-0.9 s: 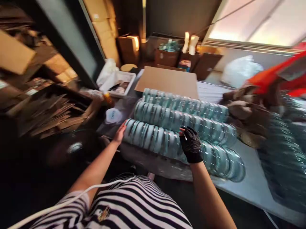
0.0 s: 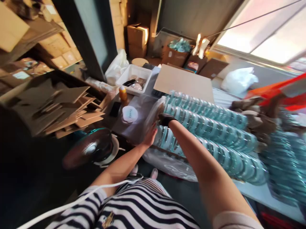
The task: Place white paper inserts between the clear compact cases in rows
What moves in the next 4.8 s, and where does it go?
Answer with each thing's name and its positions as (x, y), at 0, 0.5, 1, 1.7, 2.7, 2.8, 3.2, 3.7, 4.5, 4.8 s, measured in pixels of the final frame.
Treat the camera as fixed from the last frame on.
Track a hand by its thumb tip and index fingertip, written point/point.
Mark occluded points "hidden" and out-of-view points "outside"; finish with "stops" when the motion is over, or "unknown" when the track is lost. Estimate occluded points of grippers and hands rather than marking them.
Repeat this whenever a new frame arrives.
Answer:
row of clear round cases: (203, 151) (203, 153) (207, 154) (210, 154) (211, 155) (211, 154) (211, 156) (210, 157) (211, 157) (206, 155)
left hand: (156, 128)/(156, 125) (158, 128)/(157, 122) (155, 127)/(155, 121) (167, 137)/(167, 129) (176, 143)/(176, 132) (176, 144)/(177, 132) (176, 143)/(177, 132) (187, 151)/(190, 138) (194, 155)/(198, 142) (196, 158)/(202, 145)
right hand: (154, 118)/(157, 117) (163, 119)/(166, 124) unknown

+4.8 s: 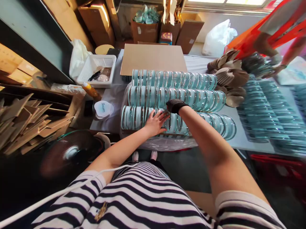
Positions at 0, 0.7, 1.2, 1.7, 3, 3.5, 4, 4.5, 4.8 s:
left hand: (168, 129)/(171, 116) (166, 130)/(170, 118) (175, 130)/(177, 117) (182, 130)/(184, 118) (196, 132)/(196, 120) (196, 132)/(196, 120) (208, 134)/(209, 121) unknown
right hand: (168, 109)/(169, 109) (178, 116)/(177, 116) (185, 124)/(181, 121) unknown

